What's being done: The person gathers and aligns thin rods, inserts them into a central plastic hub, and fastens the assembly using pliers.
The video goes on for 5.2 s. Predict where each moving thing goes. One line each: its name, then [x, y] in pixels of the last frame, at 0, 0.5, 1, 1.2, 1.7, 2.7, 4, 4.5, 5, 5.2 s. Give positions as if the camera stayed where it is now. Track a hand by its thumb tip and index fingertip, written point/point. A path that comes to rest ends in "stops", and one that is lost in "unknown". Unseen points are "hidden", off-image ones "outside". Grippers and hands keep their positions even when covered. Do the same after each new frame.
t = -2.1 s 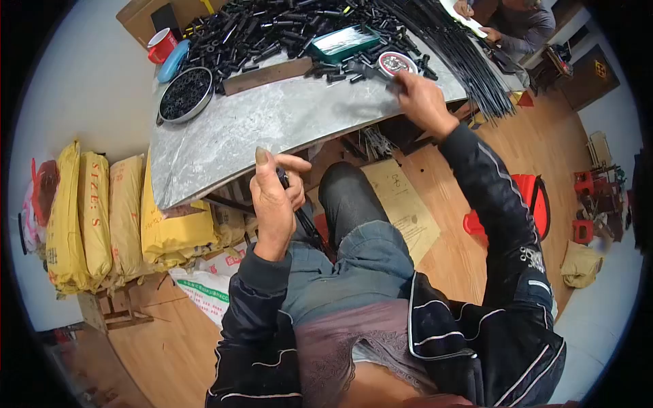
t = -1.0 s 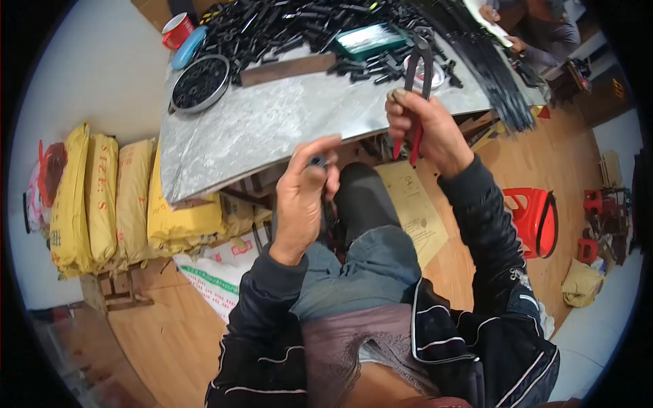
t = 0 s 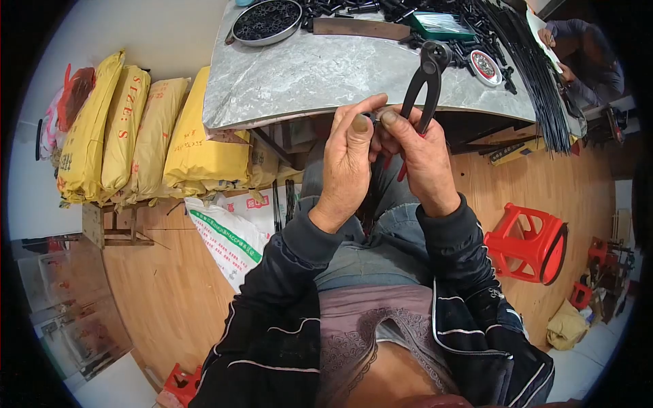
red-handled pliers: [420, 104] [421, 118] [411, 177] [415, 185] [419, 178] [407, 82] [418, 68] stops
black rod assembly with hub: [375, 173] [376, 178] [353, 182] [359, 182] [370, 183] [319, 123] hidden hidden hidden hidden
bundle of thin black rods: hidden hidden hidden hidden hidden hidden hidden [523, 55] [553, 38] [561, 40]
left hand: [361, 115]/[383, 105] [371, 117]/[388, 108] [316, 89]/[369, 122] [332, 89]/[381, 131] [353, 96]/[383, 133] outside [363, 68]/[364, 62] [361, 75]/[358, 62] stops
right hand: [387, 116]/[378, 120] [387, 124]/[388, 121] [404, 194]/[380, 171] [408, 201]/[385, 183] [410, 190]/[405, 183] [402, 98]/[412, 84] [515, 56]/[517, 58] [517, 50]/[524, 56] [549, 40]/[552, 51] [558, 38]/[563, 48]

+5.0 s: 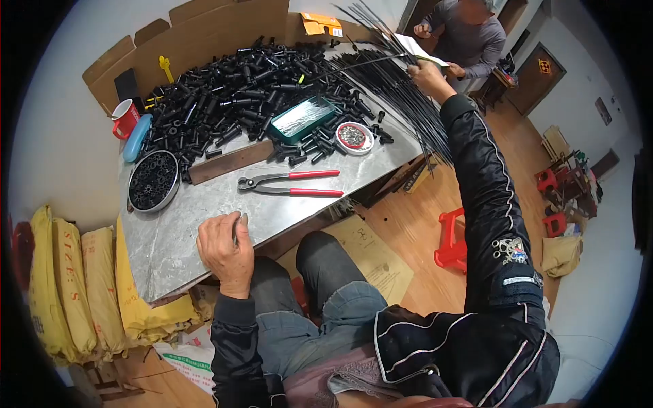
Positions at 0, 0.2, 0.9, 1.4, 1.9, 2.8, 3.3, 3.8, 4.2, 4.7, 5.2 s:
bundle of thin black rods: [410, 61] [417, 60] [316, 116] [180, 65] [186, 144] [265, 95] [282, 122] [263, 134] [277, 137] [279, 141] [232, 157]
left hand: [239, 220]/[235, 217] [239, 222]/[236, 220] [367, 100]/[373, 133] unknown
right hand: [407, 67]/[413, 75] [414, 61]/[422, 66] [359, 169]/[366, 151] [211, 168]/[212, 178] [315, 159]/[303, 165] [377, 84]/[368, 85] [298, 106]/[293, 110] [280, 162]/[269, 161] [294, 181]/[289, 165] [315, 204]/[302, 193] [312, 188]/[315, 173]

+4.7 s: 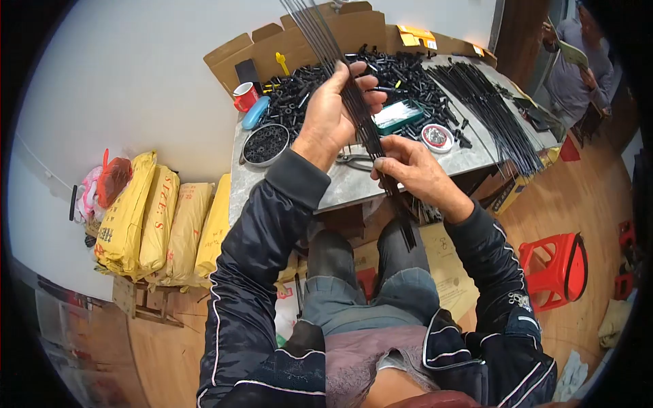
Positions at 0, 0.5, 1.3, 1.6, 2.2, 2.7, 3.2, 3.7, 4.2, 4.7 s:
bundle of thin black rods: [359, 117] [328, 123] [281, 159] [325, 180] [322, 162] [319, 164] [316, 163] [314, 164] stops
left hand: [335, 63]/[362, 69] [331, 83]/[347, 82] [294, 174]/[312, 172] [336, 183]/[345, 184] [337, 189]/[301, 160] [310, 203]/[309, 161] [315, 149]/[319, 141] [315, 146]/[318, 135] [313, 143]/[315, 130] [314, 140]/[314, 126]
right hand: [378, 162]/[372, 156] [391, 168]/[395, 156] [320, 166]/[316, 159] [340, 139]/[328, 115] [308, 142]/[297, 148] [311, 171]/[302, 178] [357, 128]/[356, 124] [385, 108]/[388, 106] [388, 109]/[389, 109] [338, 119]/[344, 115]

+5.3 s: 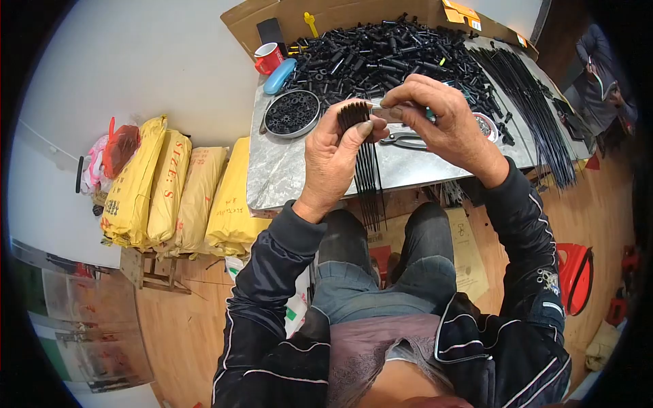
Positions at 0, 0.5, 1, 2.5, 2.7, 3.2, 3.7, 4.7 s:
bundle of thin black rods: [365, 161] [366, 163] [370, 162] [368, 168] [366, 169] [370, 165] [384, 160] [382, 165]
thin metal wire: [388, 107] [387, 107] [391, 108] [392, 116] [383, 116] [352, 118] [368, 111] [386, 103]
left hand: [367, 123]/[368, 105] [368, 124]/[369, 106] [377, 128]/[382, 111] [378, 147]/[388, 124] [380, 148]/[389, 133] [384, 194]/[387, 157] [387, 194]/[376, 148] [385, 193]/[382, 149]
right hand: [398, 111]/[392, 100] [402, 109]/[394, 100] [404, 104]/[393, 98] [379, 126]/[387, 110] [370, 128]/[380, 109] [347, 112]/[357, 105] [401, 141]/[401, 127] [375, 103]/[380, 108]

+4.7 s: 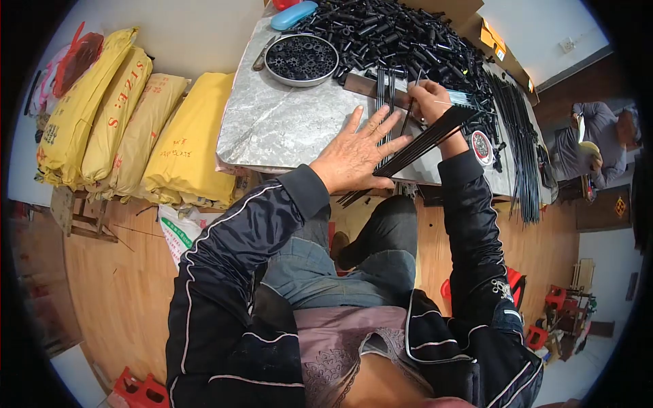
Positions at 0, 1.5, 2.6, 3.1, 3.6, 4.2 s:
bundle of thin black rods: [398, 153] [397, 162] [391, 165] stops
thin metal wire: [428, 94] [441, 104] [469, 136] [447, 130] [416, 158] [414, 168]
thin metal wire: hidden hidden hidden [457, 99] [399, 85] [396, 83]
left hand: [391, 183]/[404, 137] [396, 196]/[399, 139] [393, 192]/[397, 133] [394, 197]/[400, 137] stops
right hand: [408, 86]/[406, 92] [456, 102]/[457, 99] [457, 97]/[458, 91] [465, 93]/[467, 92] [413, 87]/[414, 85] [410, 85]/[409, 82]

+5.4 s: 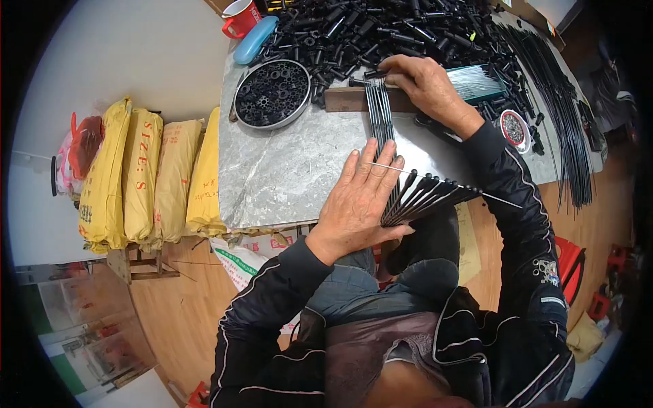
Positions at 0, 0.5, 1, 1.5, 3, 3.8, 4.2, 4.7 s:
bundle of thin black rods: [394, 196] [395, 196] [394, 196] [391, 197] [396, 202] stops
thin metal wire: [444, 182] [474, 183] [466, 154] [478, 191] [468, 168] [451, 191] [452, 191] [480, 200]
thin metal wire: hidden hidden hidden hidden hidden hidden [433, 76] [409, 92]
left hand: [406, 233]/[400, 161] [406, 231]/[400, 161] [405, 232]/[398, 165] [403, 234]/[401, 166] [403, 235]/[399, 171] [404, 243]/[405, 178] stops
right hand: [393, 79]/[387, 70] [404, 79]/[401, 79] [404, 85]/[401, 80] [405, 84]/[400, 79] [427, 70]/[427, 64] [472, 78]/[472, 74] [450, 80]/[447, 75] [430, 91]/[422, 85]

